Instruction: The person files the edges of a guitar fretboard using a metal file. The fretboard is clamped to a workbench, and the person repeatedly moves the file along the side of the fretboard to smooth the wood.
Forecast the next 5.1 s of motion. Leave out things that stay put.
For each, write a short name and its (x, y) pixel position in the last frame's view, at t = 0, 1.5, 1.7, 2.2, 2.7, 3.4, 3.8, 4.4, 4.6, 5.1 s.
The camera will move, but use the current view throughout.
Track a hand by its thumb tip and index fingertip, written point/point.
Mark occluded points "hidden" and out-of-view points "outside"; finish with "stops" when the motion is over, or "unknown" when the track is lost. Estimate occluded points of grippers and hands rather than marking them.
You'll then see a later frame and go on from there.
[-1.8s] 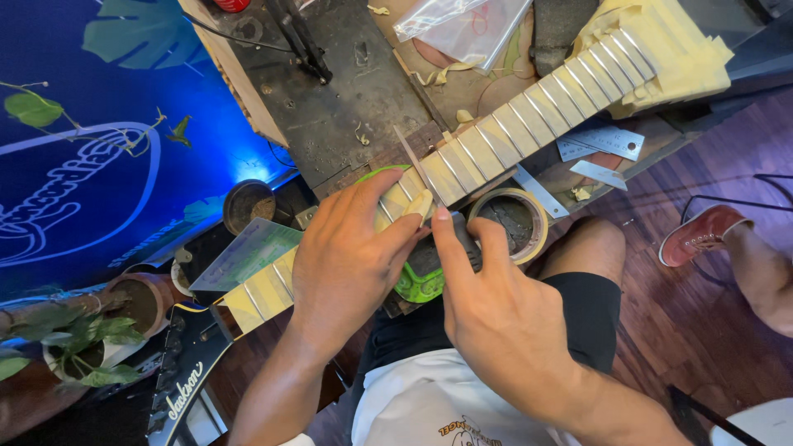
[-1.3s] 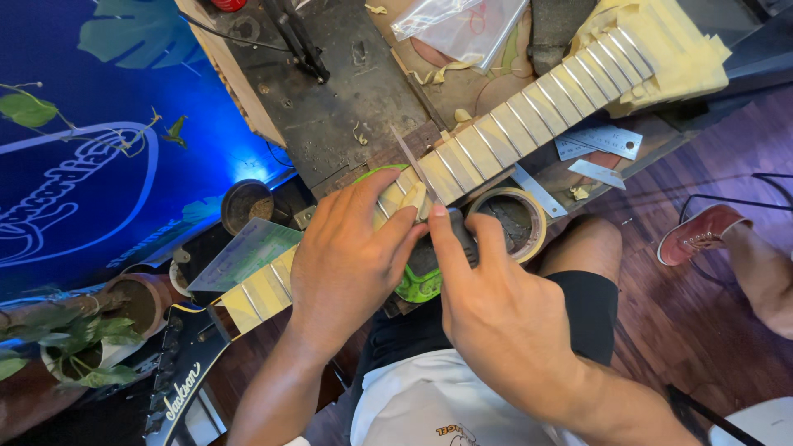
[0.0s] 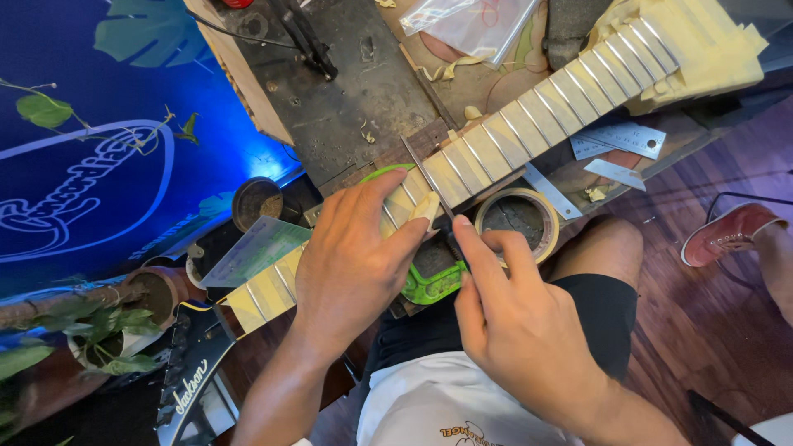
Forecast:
metal file with black and blue handle: (450, 216) (459, 224) (487, 269) (474, 253) (457, 229) (495, 283) (468, 259) (460, 229) (492, 276) (480, 256)
small folded piece of masking tape: (426, 207) (431, 210) (434, 215) (429, 208) (428, 209) (431, 212) (424, 220) (426, 204) (432, 208) (436, 221)
left hand: (415, 225)/(417, 221) (420, 226)/(419, 218) (421, 225)/(403, 182) (421, 225)/(418, 224) (423, 224)/(418, 221) (430, 235)/(423, 225) (418, 234)/(412, 238) (434, 230)/(412, 224) (430, 231)/(416, 223) (416, 238)/(424, 235)
right hand: (472, 289)/(467, 230) (482, 285)/(476, 238) (508, 328)/(507, 283) (490, 307)/(488, 261) (473, 283)/(460, 247) (526, 336)/(493, 296) (508, 317)/(473, 276) (492, 298)/(470, 249) (527, 341)/(503, 297) (514, 320)/(488, 269)

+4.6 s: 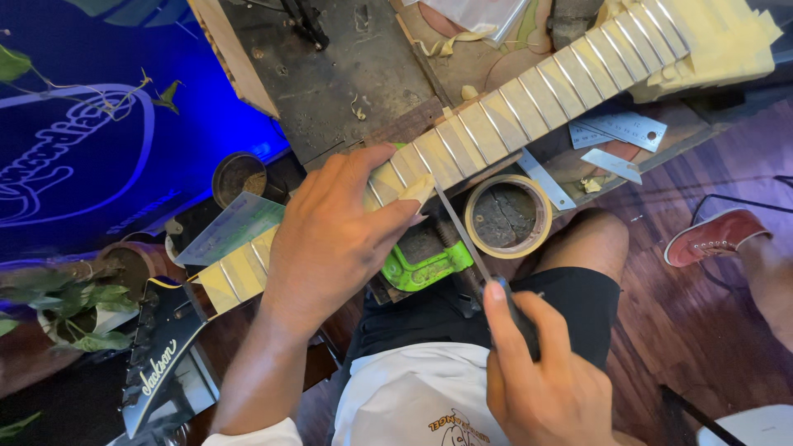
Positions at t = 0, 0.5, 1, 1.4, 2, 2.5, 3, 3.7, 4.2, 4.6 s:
metal file with black and blue handle: (480, 264) (468, 242) (465, 241) (443, 195) (477, 255) (463, 244) (464, 238) (462, 237) (468, 242) (511, 218)
left hand: (417, 214)/(403, 204) (403, 220)/(411, 218) (411, 215)/(406, 215) (413, 213)/(405, 213) (408, 214)/(411, 215) (409, 212)/(401, 217) (411, 210)/(407, 204) (413, 207)/(403, 202) (412, 204)/(405, 201) (415, 211)/(420, 188)
right hand: (511, 332)/(489, 286) (500, 310)/(476, 255) (492, 312)/(471, 254) (474, 273)/(457, 211) (493, 317)/(491, 262) (479, 306)/(475, 256) (477, 292)/(473, 245) (478, 297)/(477, 243) (482, 299)/(484, 248) (529, 277)/(532, 226)

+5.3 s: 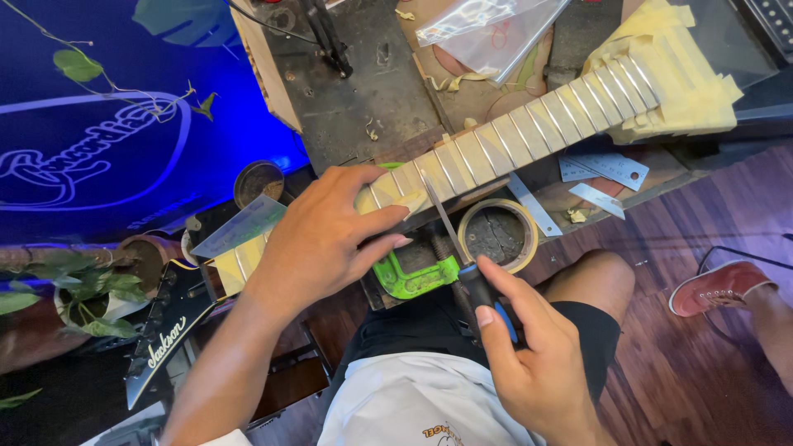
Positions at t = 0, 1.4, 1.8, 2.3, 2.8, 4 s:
metal file with black and blue handle: (462, 256) (441, 207) (453, 241) (457, 254) (446, 230) (467, 273)
right hand: (489, 312)/(487, 263) (465, 265)/(462, 216) (478, 295)/(474, 248) (487, 315)/(486, 259) (467, 289)/(460, 235) (490, 322)/(484, 269)

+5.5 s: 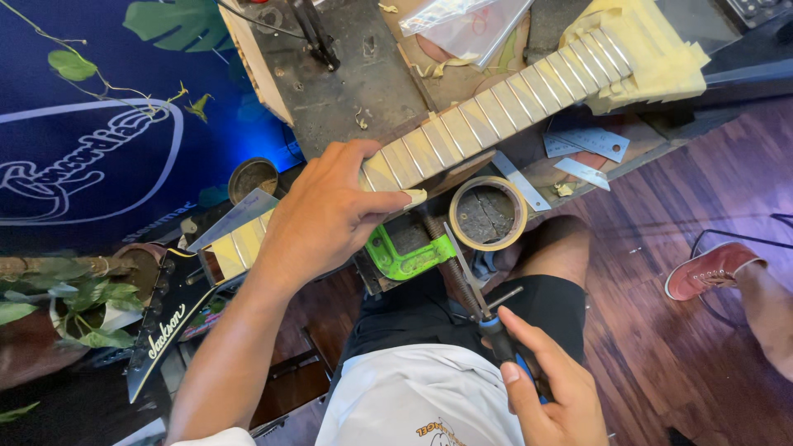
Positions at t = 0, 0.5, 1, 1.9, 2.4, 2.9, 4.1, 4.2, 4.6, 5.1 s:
metal file with black and blue handle: (483, 308) (480, 251) (478, 237) (527, 240) (659, 201) (551, 237) (459, 240) (433, 193) (441, 210) (426, 184)
small folded piece of masking tape: (415, 197) (416, 188) (427, 182) (419, 178) (416, 181) (394, 149) (409, 180) (403, 167) (412, 185) (404, 177)
left hand: (386, 210)/(405, 207) (380, 209)/(407, 197) (385, 209)/(417, 188) (383, 209)/(409, 190) (376, 212)/(405, 194) (398, 205)/(391, 169) (394, 209)/(396, 193) (394, 208)/(396, 187) (392, 212)/(401, 201) (396, 205)/(402, 192)
right hand: (511, 366)/(502, 311) (506, 311)/(499, 257) (502, 285)/(494, 234) (551, 291)/(552, 246) (656, 265)/(681, 215) (569, 299)/(579, 246) (471, 298)/(465, 245) (444, 268)/(438, 205) (466, 268)/(438, 221) (450, 254)/(432, 195)

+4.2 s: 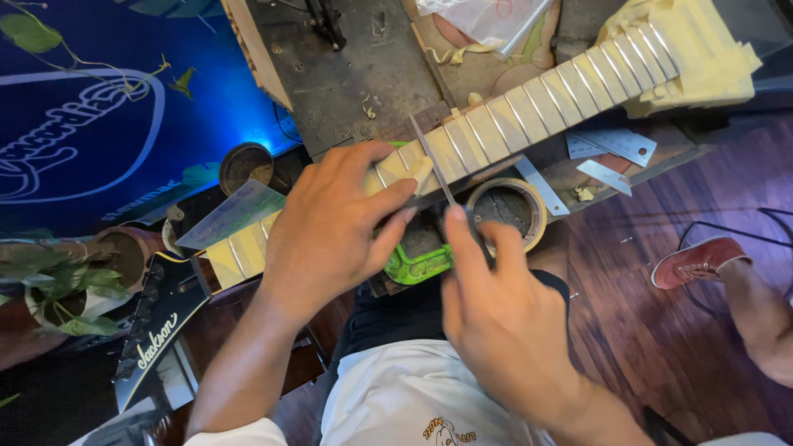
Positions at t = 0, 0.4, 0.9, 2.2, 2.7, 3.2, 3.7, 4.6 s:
metal file with black and blue handle: (451, 201) (461, 221) (444, 190) (479, 258) (502, 237) (453, 190) (449, 184) (483, 255)
small folded piece of masking tape: (420, 172) (429, 191) (421, 184) (429, 189) (427, 190) (425, 173) (425, 176) (431, 193)
left hand: (409, 216)/(412, 194) (407, 220)/(417, 208) (412, 214)/(418, 200) (403, 224)/(418, 204) (404, 219)/(417, 204) (410, 214)/(416, 188) (408, 213)/(414, 193) (397, 226)/(422, 205)
right hand: (459, 281)/(457, 214) (485, 284)/(457, 234) (467, 266)/(450, 204) (493, 315)/(491, 263) (527, 304)/(529, 248) (483, 254)/(473, 195) (477, 246)/(469, 187) (517, 308)/(505, 255)

